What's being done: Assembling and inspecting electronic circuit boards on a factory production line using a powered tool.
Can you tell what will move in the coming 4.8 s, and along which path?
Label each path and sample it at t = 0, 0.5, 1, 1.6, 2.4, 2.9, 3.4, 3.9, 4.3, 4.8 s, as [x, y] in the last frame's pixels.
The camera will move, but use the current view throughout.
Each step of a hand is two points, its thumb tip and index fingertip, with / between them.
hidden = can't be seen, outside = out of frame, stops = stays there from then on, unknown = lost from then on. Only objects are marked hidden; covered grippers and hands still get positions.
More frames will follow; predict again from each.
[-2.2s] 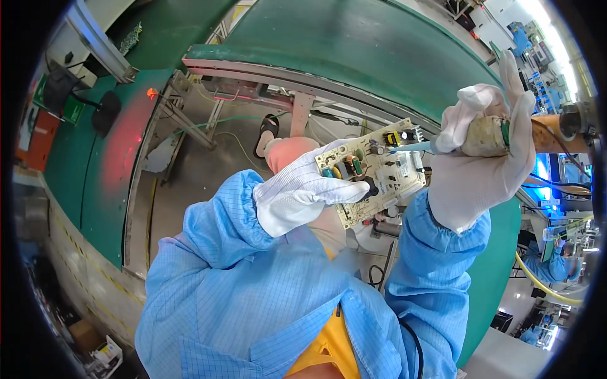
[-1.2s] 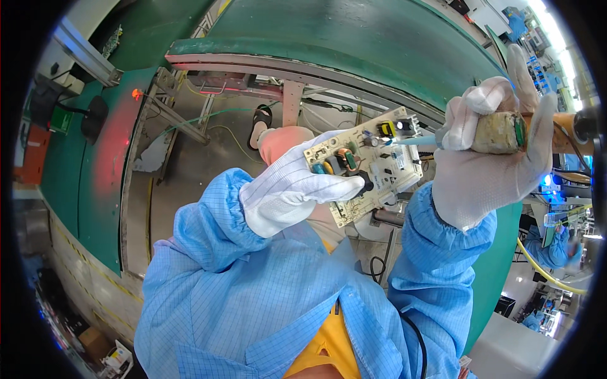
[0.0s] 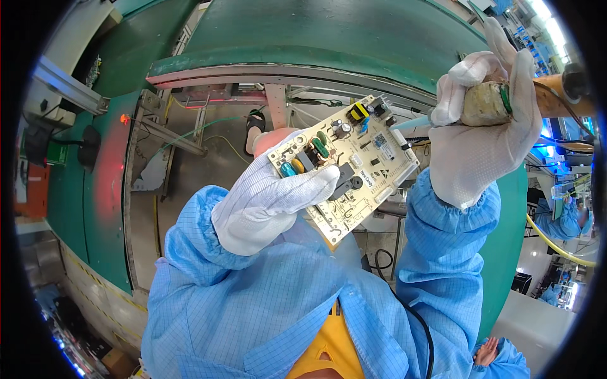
glue dispenser with blue nozzle: [487, 104] [479, 104] [484, 117] [476, 114] [511, 159] [520, 200] [520, 200] [520, 200] [518, 199] [501, 208]
cream and green circuit board: [344, 170] [344, 171] [334, 158] [332, 159] [140, 34] [121, 51] [103, 70] stops
cream and green circuit board: hidden hidden [468, 64] [468, 64] [468, 64] [468, 64] [461, 55] [405, 30] [262, 57] [115, 165]
left hand: [331, 173]/[340, 149] [331, 177]/[339, 148] [309, 150]/[324, 136] [298, 150]/[310, 138] [139, 37]/[134, 33] [135, 49]/[123, 46] [366, 40]/[372, 5] [370, 40]/[381, 18] [237, 55]/[266, 45] [124, 165]/[127, 137]
right hand: [532, 92]/[495, 28] [502, 61]/[480, 19] [539, 111]/[500, 47] [536, 89]/[487, 37] [561, 144]/[518, 85] [486, 91]/[492, 92] [450, 69]/[455, 66] [439, 39]/[418, 30] [575, 221]/[549, 113] [563, 147]/[534, 79]

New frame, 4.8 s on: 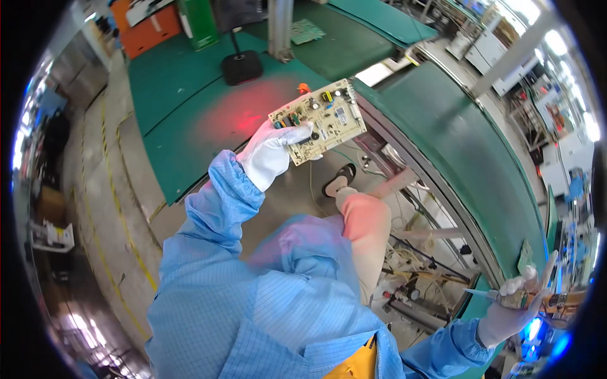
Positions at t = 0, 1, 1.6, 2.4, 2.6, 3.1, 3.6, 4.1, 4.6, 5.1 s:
glue dispenser with blue nozzle: [513, 298] [516, 287] [520, 278] [523, 270] [528, 253] stops
cream and green circuit board: [318, 121] [237, 73] [354, 110] [467, 245] [467, 243] [454, 260] [451, 262] [444, 260] [441, 264] [439, 260]
left hand: [308, 125]/[317, 107] [227, 70]/[234, 62] [343, 112]/[353, 102] [454, 244]/[460, 228] [454, 252]/[464, 232] [450, 270]/[454, 248] [453, 271]/[455, 247] [436, 260]/[441, 245] [440, 261]/[445, 245] [439, 253]/[441, 245]
right hand: [548, 290]/[551, 257] [543, 276]/[546, 252] [544, 268]/[547, 233] [546, 258]/[542, 223] [547, 246]/[542, 208] [545, 248]/[545, 216] [548, 248]/[544, 213] [552, 252]/[546, 215] [555, 243]/[544, 217] [550, 266]/[546, 225]

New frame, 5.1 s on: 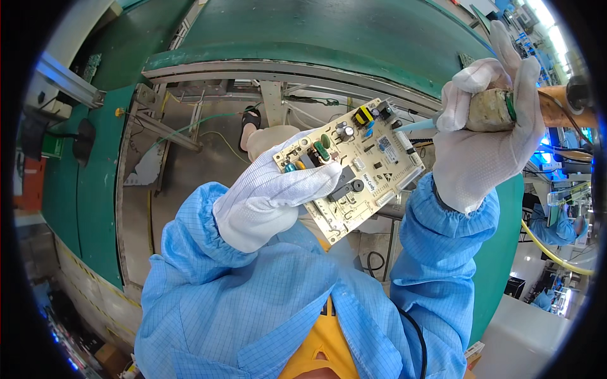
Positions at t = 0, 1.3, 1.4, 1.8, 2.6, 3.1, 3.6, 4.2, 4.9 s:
glue dispenser with blue nozzle: [489, 111] [489, 120] [490, 120] [487, 111] [517, 220] [517, 220] [517, 220] [517, 220] [505, 178]
cream and green circuit board: [349, 171] [336, 160] [336, 161] [337, 159] [124, 37] [104, 56] stops
cream and green circuit board: hidden [469, 67] [469, 67] [469, 67] [469, 67] [469, 67] [397, 35] [263, 26] [65, 186]
left hand: [328, 173]/[340, 149] [306, 149]/[319, 138] [306, 150]/[321, 138] [303, 154]/[318, 138] [131, 45]/[129, 37] [161, 2]/outside [387, 54]/[395, 23] [249, 29]/[267, 26] [82, 165]/[90, 147]
right hand: [555, 117]/[496, 30] [535, 105]/[498, 45] [536, 104]/[499, 45] [540, 97]/[493, 38] [497, 90]/[481, 85] [476, 100]/[480, 80] [400, 52]/[402, 44] [565, 215]/[530, 121] [556, 143]/[536, 79]

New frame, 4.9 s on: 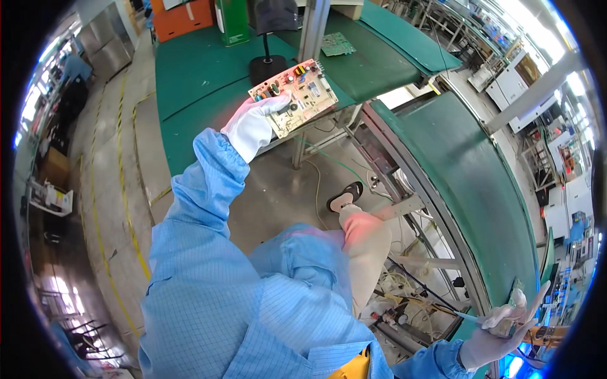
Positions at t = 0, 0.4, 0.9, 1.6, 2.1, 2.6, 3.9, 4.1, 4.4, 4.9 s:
glue dispenser with blue nozzle: [505, 324] [506, 319] [504, 318] [510, 306] [509, 299] [516, 287] [517, 292] [514, 293] [512, 295] [514, 299]
cream and green circuit board: [294, 98] [281, 89] [265, 72] [436, 192] [452, 263] [450, 278] [449, 284] [455, 287] [450, 288] [454, 285]
left hand: [285, 95]/[296, 92] [272, 87]/[284, 86] [250, 69]/[259, 67] [432, 190]/[442, 183] [447, 262]/[450, 257] [442, 285]/[449, 275] [431, 281]/[437, 277] [439, 285]/[446, 280] [432, 284]/[439, 280] [437, 275]/[440, 274]
right hand: [534, 320]/[544, 293] [532, 314]/[541, 289] [534, 312]/[539, 284] [530, 298]/[536, 267] [536, 293]/[532, 261] [545, 283]/[538, 247] [543, 290]/[536, 254] [545, 289]/[538, 255] [544, 288]/[539, 258] [535, 309]/[539, 275]

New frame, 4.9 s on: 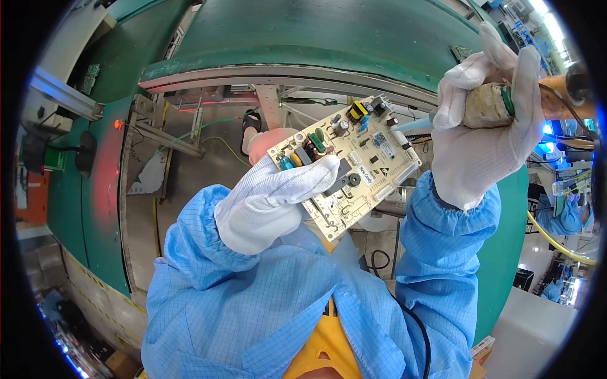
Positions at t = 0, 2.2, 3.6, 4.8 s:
glue dispenser with blue nozzle: [487, 105] [501, 132] [478, 171] [505, 131]
cream and green circuit board: [345, 168] [199, 57] [94, 82] [94, 82]
cream and green circuit board: [462, 54] [462, 54] [422, 25] [76, 194]
left hand: [321, 166]/[338, 150] [213, 78]/[225, 59] [393, 48]/[401, 10] [91, 175]/[90, 149]
right hand: [550, 113]/[503, 39] [559, 148]/[517, 85] [435, 52]/[437, 41] [543, 111]/[518, 58]

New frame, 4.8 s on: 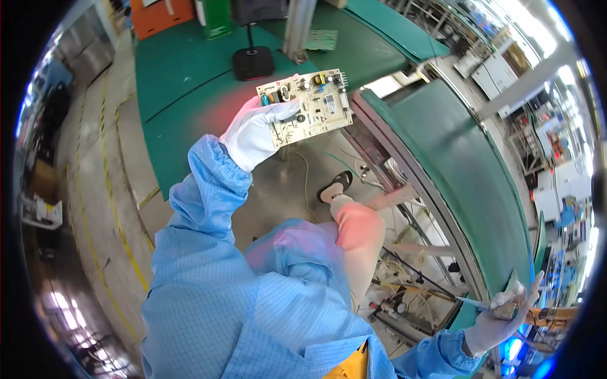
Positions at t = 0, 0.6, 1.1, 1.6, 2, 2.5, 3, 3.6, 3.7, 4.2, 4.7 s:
glue dispenser with blue nozzle: [506, 309] [508, 301] [507, 301] [502, 296] [502, 284] [499, 278] [507, 274] [508, 285] stops
cream and green circuit board: [305, 106] [260, 86] [249, 74] [308, 95] [426, 187] [446, 256] [444, 265] [436, 278] stops
left hand: [295, 102]/[303, 82] [248, 79]/[260, 76] [235, 67]/[247, 64] [292, 79]/[317, 78] [424, 181]/[435, 176] [429, 256]/[446, 253] [426, 266]/[450, 271] [424, 278]/[442, 284] [428, 279]/[444, 279] [429, 284]/[443, 276] [422, 280]/[443, 274]
right hand: [532, 300]/[538, 275] [534, 294]/[536, 272] [535, 293]/[533, 272] [535, 291]/[543, 266] [539, 278]/[540, 250] [539, 275]/[541, 247] [542, 265]/[546, 237] [540, 271]/[541, 241] [541, 272]/[542, 241] [541, 271]/[539, 242] [536, 278]/[549, 257]

